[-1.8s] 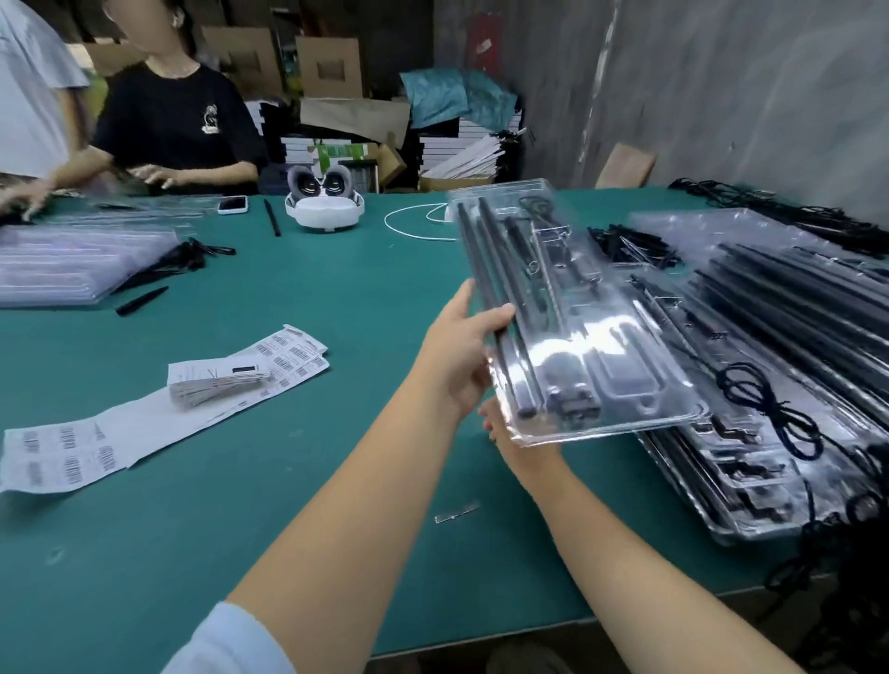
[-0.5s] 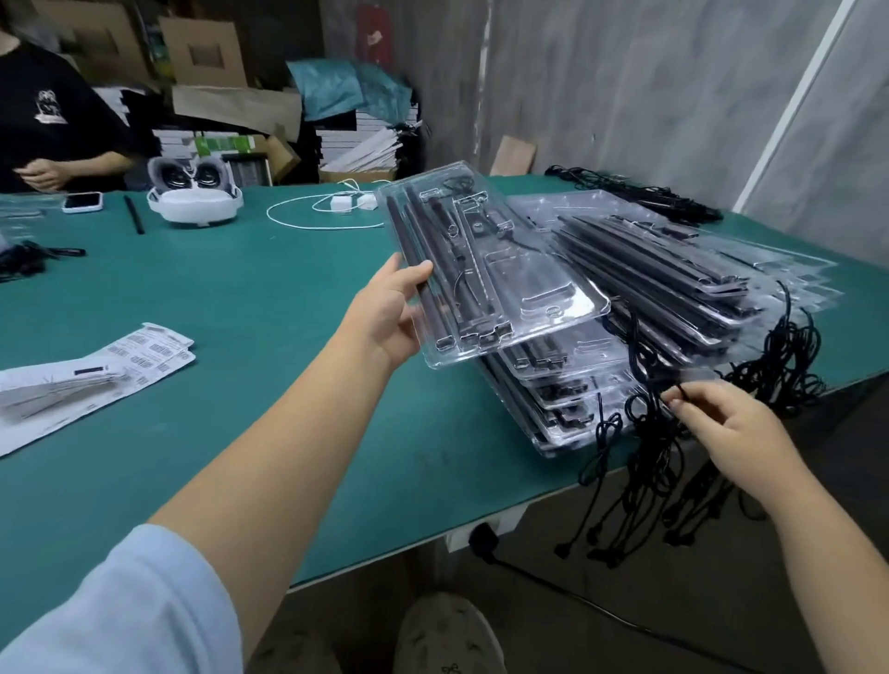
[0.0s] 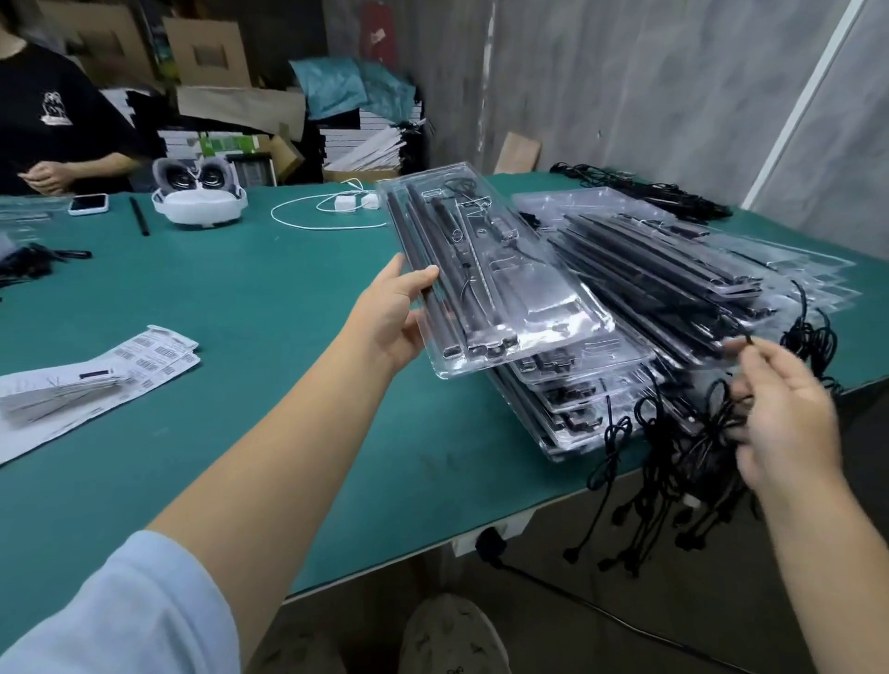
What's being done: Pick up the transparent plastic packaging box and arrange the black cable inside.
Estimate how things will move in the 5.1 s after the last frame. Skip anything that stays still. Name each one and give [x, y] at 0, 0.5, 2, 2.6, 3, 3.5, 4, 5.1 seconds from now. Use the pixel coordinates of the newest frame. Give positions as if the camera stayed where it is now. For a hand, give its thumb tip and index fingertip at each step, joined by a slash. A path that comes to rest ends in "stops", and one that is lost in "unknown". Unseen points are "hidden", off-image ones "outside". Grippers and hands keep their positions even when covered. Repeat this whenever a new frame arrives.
transparent plastic packaging box: [486, 271] [374, 251] [259, 383] [270, 389] stops
black USB cable: [674, 308] [532, 219] [369, 361] [291, 343] [308, 363] [304, 344] [313, 339] [293, 328]
left hand: [436, 275]/[418, 256] [334, 266]/[349, 250] [353, 391]/[352, 398] [262, 328]/[308, 359] [302, 358]/[311, 340] [298, 359]/[307, 337] [307, 346]/[311, 355] [273, 332]/[280, 323]
right hand: [745, 350]/[719, 342] [591, 260]/[577, 266] [379, 296]/[387, 312] [301, 333]/[309, 349] [326, 360]/[317, 364] [305, 341]/[315, 358] [323, 330]/[317, 347] [348, 334]/[343, 348]

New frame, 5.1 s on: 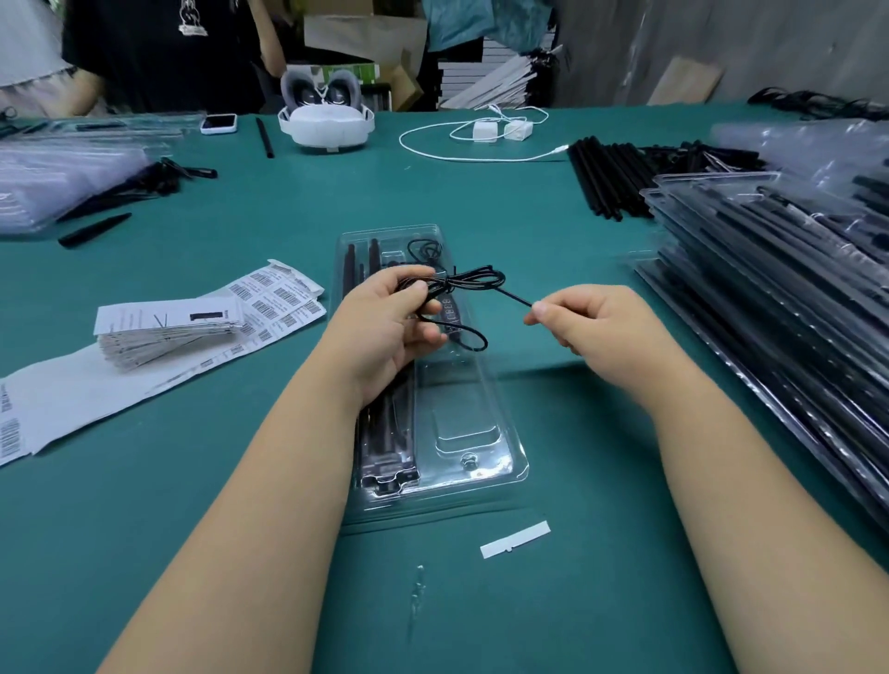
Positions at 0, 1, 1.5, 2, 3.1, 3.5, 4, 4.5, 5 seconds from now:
transparent plastic packaging box: [421, 378] [421, 378] [421, 378] [421, 378] [421, 378] [421, 378] [421, 378] [421, 378] [373, 391]
black USB cable: [458, 283] [444, 291] [394, 281] [406, 295] [383, 317] [443, 300] [432, 295] [456, 312] [404, 282]
left hand: [424, 286]/[438, 274] [446, 245]/[452, 283] [451, 244]/[407, 288] [445, 240]/[436, 270] [330, 237]/[373, 282] [491, 275]/[477, 305] [475, 262]/[484, 315] [508, 300]/[462, 338] [469, 261]/[413, 306]
right hand: [534, 302]/[525, 323] [510, 302]/[498, 313] [490, 313]/[463, 317] [456, 317]/[452, 319] [466, 360]/[477, 370] [479, 314]/[476, 300] [498, 321]/[485, 310] [484, 372]/[467, 353] [430, 401]/[436, 397]

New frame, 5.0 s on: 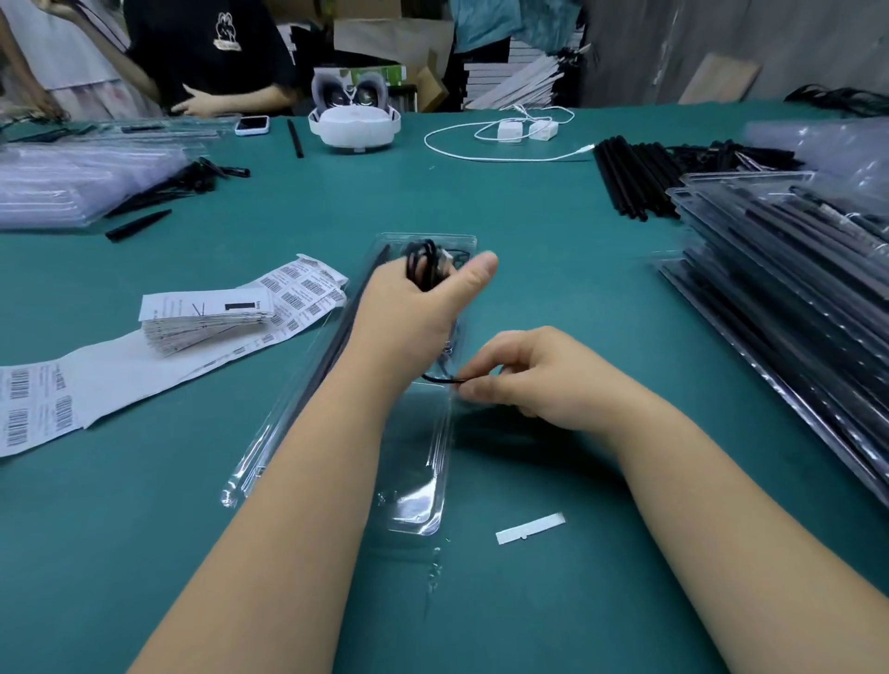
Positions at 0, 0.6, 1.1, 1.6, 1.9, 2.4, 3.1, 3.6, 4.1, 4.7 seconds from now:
black USB cable: [428, 275] [459, 298] [414, 283] [509, 309] [516, 318] [529, 303] [506, 325] [524, 317] [487, 320] [480, 329]
left hand: [492, 255]/[436, 298] [485, 275]/[469, 303] [399, 203]/[428, 254] [505, 329]/[514, 282] [493, 331]/[497, 288] [515, 288]/[510, 322] [499, 326]/[511, 333] [479, 300]/[484, 324] [465, 319]/[467, 325] [472, 314]/[483, 305]
right hand: [450, 391]/[455, 387] [482, 363]/[476, 355] [458, 401]/[451, 387] [494, 317]/[494, 251] [487, 294]/[480, 287] [573, 292]/[550, 285] [489, 373]/[485, 294] [499, 326]/[507, 329] [459, 331]/[458, 322] [446, 330]/[463, 349]

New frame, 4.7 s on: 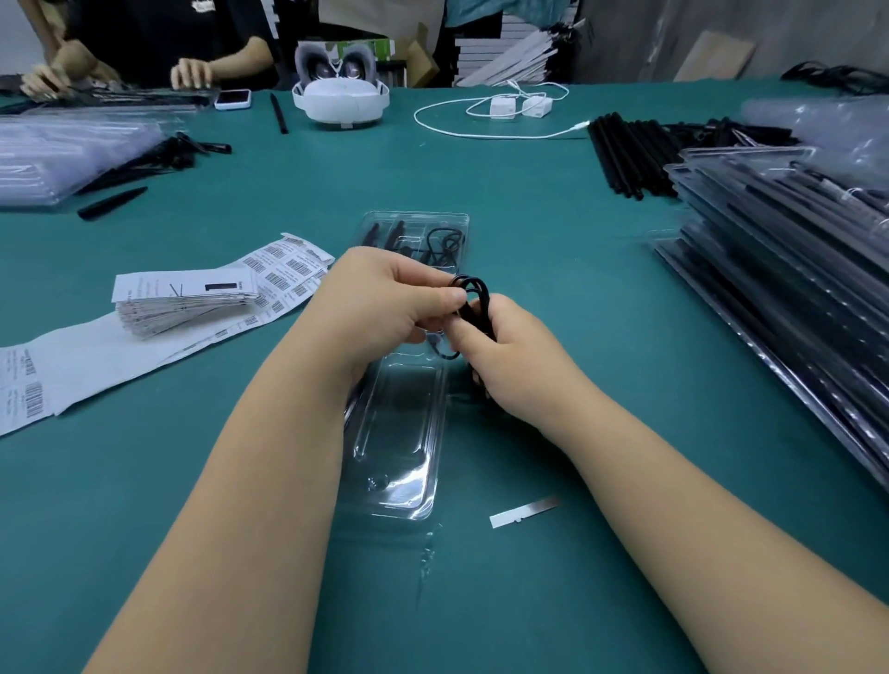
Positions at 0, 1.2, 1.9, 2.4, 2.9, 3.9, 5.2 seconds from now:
transparent plastic packaging box: [396, 368] [411, 347] [417, 338] [449, 334] [458, 320] [438, 311] [433, 313]
black USB cable: [474, 308] [517, 364] [531, 361] [558, 348] [557, 342] [569, 298] [570, 289]
left hand: [466, 294]/[477, 284] [492, 374]/[444, 324] [512, 530]/[506, 419] [495, 463]/[489, 457] [461, 358]/[470, 374] [484, 369]/[479, 387] [478, 361]/[479, 390]
right hand: [438, 310]/[456, 330] [474, 339]/[484, 369] [488, 349]/[513, 363] [519, 338]/[531, 358] [529, 326]/[545, 340] [570, 259]/[570, 280] [594, 263]/[584, 276]

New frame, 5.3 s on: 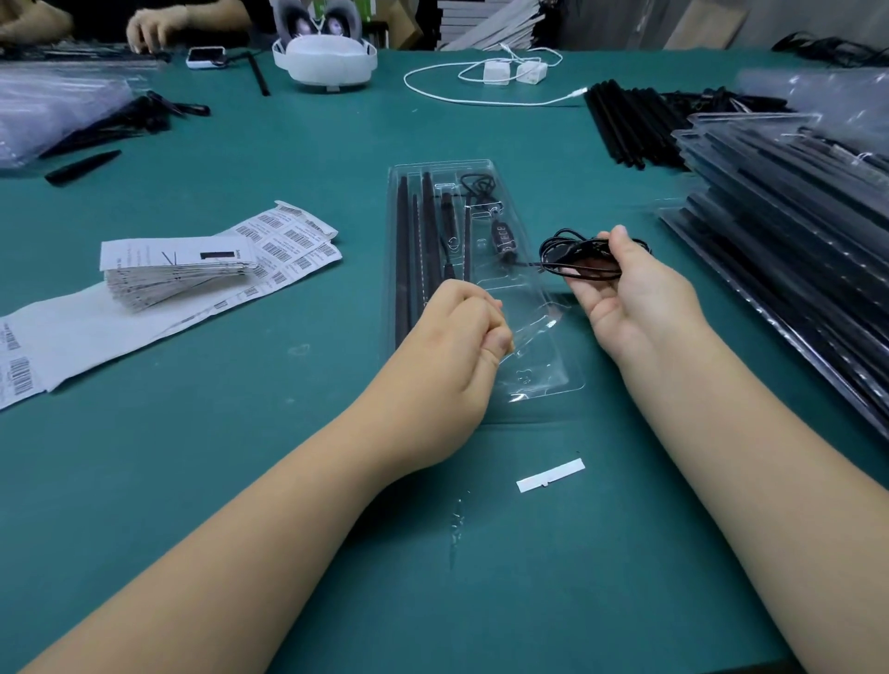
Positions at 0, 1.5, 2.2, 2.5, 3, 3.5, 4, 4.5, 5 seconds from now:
black USB cable: [583, 256] [567, 261] [538, 307] [542, 306] [519, 308] [514, 303] [508, 310] [506, 306] [501, 305]
left hand: [501, 329]/[504, 358] [514, 335]/[506, 352] [516, 348]/[507, 357] [517, 348]/[509, 359] [546, 397]/[527, 348] [538, 357]/[534, 295] [535, 382]/[526, 301] [530, 369]/[543, 294] [534, 379]/[524, 296]
right hand: [609, 229]/[598, 239] [577, 230]/[578, 236] [563, 292]/[568, 298] [569, 310]/[577, 318] [543, 334]/[535, 300] [532, 340]/[520, 278] [537, 304]/[526, 288] [516, 306]/[521, 288] [505, 299]/[521, 292]

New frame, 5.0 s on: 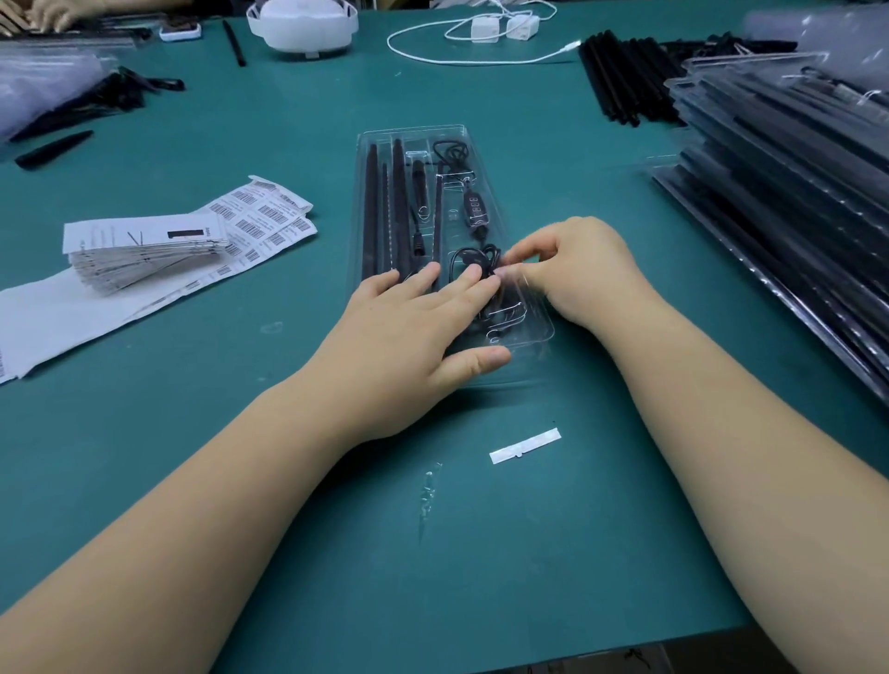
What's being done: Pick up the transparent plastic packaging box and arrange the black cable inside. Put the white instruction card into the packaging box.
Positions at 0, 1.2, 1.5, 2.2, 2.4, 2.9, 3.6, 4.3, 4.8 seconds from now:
transparent plastic packaging box: [432, 243] [430, 246] [430, 246] [410, 244] [410, 244] [410, 244] [410, 244] [430, 242] [431, 244]
white instruction card: [143, 233] [143, 233] [143, 233] [143, 233] [143, 233] [142, 226] [488, 257] [608, 302] [624, 317]
left hand: [504, 347]/[501, 262] [512, 363]/[504, 273] [509, 361]/[503, 271] [283, 229]/[252, 170] [149, 241]/[96, 191] [141, 248]/[171, 236] [483, 286]/[462, 255] [527, 340]/[512, 289] [488, 303]/[470, 288]
right hand: [485, 267]/[502, 260] [526, 293]/[513, 258] [510, 284]/[499, 257] [510, 289]/[496, 257] [514, 291]/[498, 260] [512, 286]/[497, 261] [494, 221]/[492, 244] [587, 284]/[569, 281] [589, 304]/[585, 318]

